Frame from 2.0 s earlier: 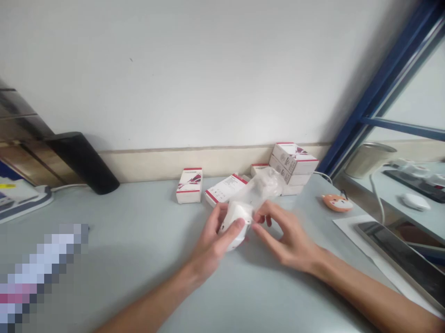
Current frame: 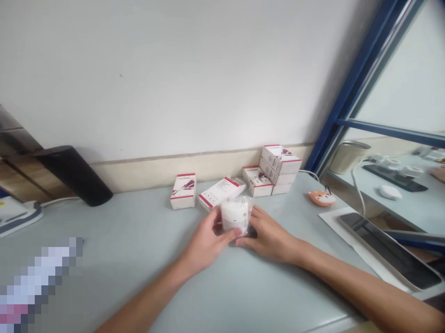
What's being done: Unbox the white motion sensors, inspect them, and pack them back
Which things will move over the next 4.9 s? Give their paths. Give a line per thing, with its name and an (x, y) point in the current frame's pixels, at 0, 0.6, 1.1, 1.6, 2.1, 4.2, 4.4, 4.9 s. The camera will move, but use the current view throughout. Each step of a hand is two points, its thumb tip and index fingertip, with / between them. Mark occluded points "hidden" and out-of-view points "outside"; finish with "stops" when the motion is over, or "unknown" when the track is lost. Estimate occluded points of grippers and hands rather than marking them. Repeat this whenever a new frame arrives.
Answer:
white motion sensor: (235, 217) (235, 214) (243, 227) (242, 240) (234, 233) (230, 245) (229, 244) (248, 197)
clear plastic bag: (238, 214) (242, 210) (244, 225) (244, 237) (235, 231) (229, 250) (229, 246) (248, 194)
left hand: (240, 226)/(234, 208) (234, 220)/(222, 201) (242, 239)/(243, 216) (243, 252)/(247, 210) (237, 244)/(235, 210) (231, 219)/(233, 215) (228, 213)/(232, 212) (219, 204)/(234, 197)
right hand: (235, 243)/(234, 228) (263, 198)/(263, 199) (257, 221)/(250, 213) (244, 227)/(241, 203) (245, 222)/(251, 225) (240, 274)/(224, 222) (241, 268)/(226, 225) (262, 187)/(246, 214)

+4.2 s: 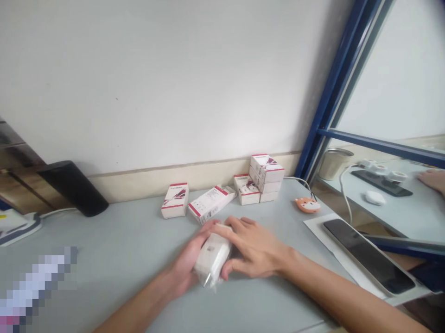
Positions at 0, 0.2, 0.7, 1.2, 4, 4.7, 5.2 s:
white motion sensor: (213, 254) (213, 253) (232, 207) (251, 183) (200, 246) (200, 236) (202, 247)
clear plastic bag: (212, 259) (212, 256) (232, 204) (251, 180) (199, 242) (200, 231) (206, 243)
red and white detector box: (211, 203) (211, 203) (211, 203) (218, 199) hidden (201, 270) (202, 261)
left hand: (216, 228)/(220, 224) (212, 223)/(220, 221) (200, 215)/(219, 207) (216, 210)/(218, 196) unknown
right hand: (219, 282)/(207, 232) (219, 276)/(211, 235) (243, 198)/(230, 223) (265, 178)/(240, 188) (232, 253)/(223, 233) (224, 250)/(220, 240) (226, 253)/(216, 229)

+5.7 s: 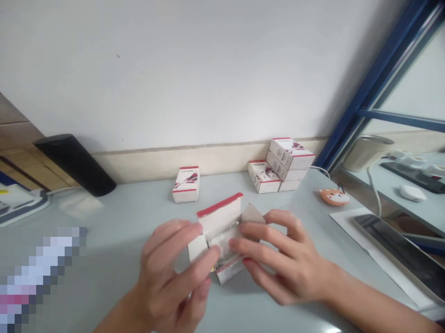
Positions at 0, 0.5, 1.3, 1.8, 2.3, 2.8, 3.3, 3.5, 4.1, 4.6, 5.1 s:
red and white detector box: (227, 257) (232, 251) (232, 255) (226, 260) (231, 253) (234, 250) (233, 251) (233, 250) (229, 254) (236, 253) (232, 252)
small white mounting bracket: hidden hidden (243, 194) (219, 249) (228, 234) stops
left hand: (194, 271)/(216, 255) (196, 262)/(215, 260) (198, 256)/(217, 259) (192, 256)/(203, 253) (204, 258)/(212, 254) (202, 268)/(227, 258) (207, 264)/(230, 245) (208, 258)/(228, 240) (215, 259)/(225, 245) (216, 261)/(223, 238) (212, 255)/(224, 238)
right hand: (253, 259)/(235, 247) (279, 199)/(269, 190) (261, 209)/(249, 191) (247, 237)/(219, 252) (273, 171)/(260, 165) (274, 176)/(265, 177) (268, 228)/(242, 230) (262, 225)/(233, 210) (259, 245)/(226, 235) (263, 229)/(233, 219) (236, 219)/(229, 187)

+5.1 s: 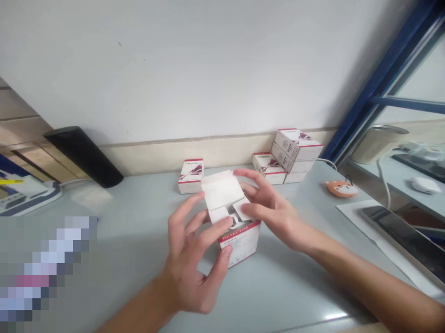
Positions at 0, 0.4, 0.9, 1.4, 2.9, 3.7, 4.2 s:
red and white detector box: (238, 238) (236, 232) (231, 226) (225, 190) (211, 173) stops
red and white detector box: (268, 168) (268, 168) (268, 168) (268, 168) (249, 177) (227, 203) (246, 214)
left hand: (217, 241)/(229, 225) (217, 234)/(216, 214) (213, 217)/(209, 199) (192, 196)/(197, 183) (213, 220)/(225, 222) (217, 209)/(213, 192) (228, 230)/(220, 202)
right hand: (241, 206)/(234, 175) (242, 214)/(227, 200) (231, 226)/(223, 196) (235, 202)/(236, 179) (253, 187)/(248, 171) (238, 201)/(223, 188) (245, 211)/(246, 199)

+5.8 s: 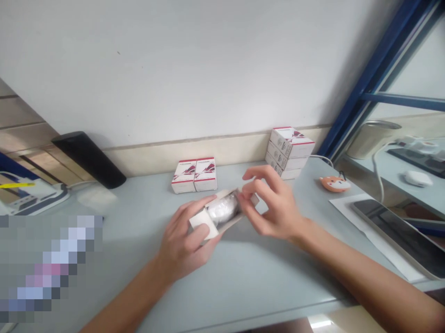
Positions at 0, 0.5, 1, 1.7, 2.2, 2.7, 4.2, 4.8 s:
red and white detector box: (219, 216) (223, 218) (222, 196) (233, 207) (238, 198) (244, 188) stops
white motion sensor: (222, 210) (243, 186) (264, 160) (251, 174) (220, 201) (219, 196) (211, 210) (222, 217)
clear plastic bag: (226, 207) (248, 181) (267, 158) (253, 172) (225, 194) (223, 188) (232, 167) (232, 167)
left hand: (215, 228)/(204, 243) (216, 225)/(229, 231) (213, 206)/(203, 189) (219, 213)/(224, 198) (219, 209)/(204, 186) (225, 215)/(206, 183) (223, 214)/(212, 196) (208, 203)/(226, 199)
right hand: (246, 200)/(244, 201) (229, 200)/(231, 201) (297, 137)/(295, 147) (273, 155)/(272, 165) (243, 175)/(244, 185) (246, 173)/(244, 182) (243, 189)/(237, 182) (236, 186)/(230, 200)

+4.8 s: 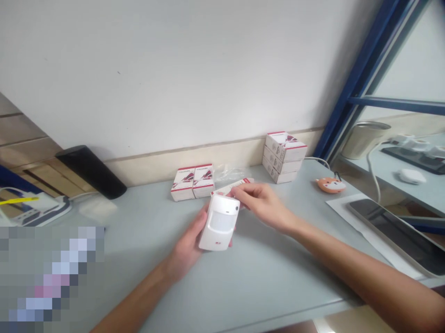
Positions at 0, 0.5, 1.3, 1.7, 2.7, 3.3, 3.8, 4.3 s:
white motion sensor: (220, 223) (222, 228) (224, 231) (221, 231) (218, 230) (212, 226) (217, 239) (222, 251)
left hand: (205, 210)/(224, 205) (211, 224)/(231, 207) (212, 221)/(232, 228) (207, 225)/(228, 223) (204, 222)/(227, 218) (201, 216)/(222, 222) (204, 229)/(229, 224) (209, 241)/(237, 227)
right hand: (232, 192)/(228, 206) (269, 150)/(261, 164) (317, 122)/(304, 139) (315, 124)/(313, 144) (285, 148)/(294, 167) (239, 195)/(248, 205) (245, 233)/(249, 223) (259, 257)/(254, 239)

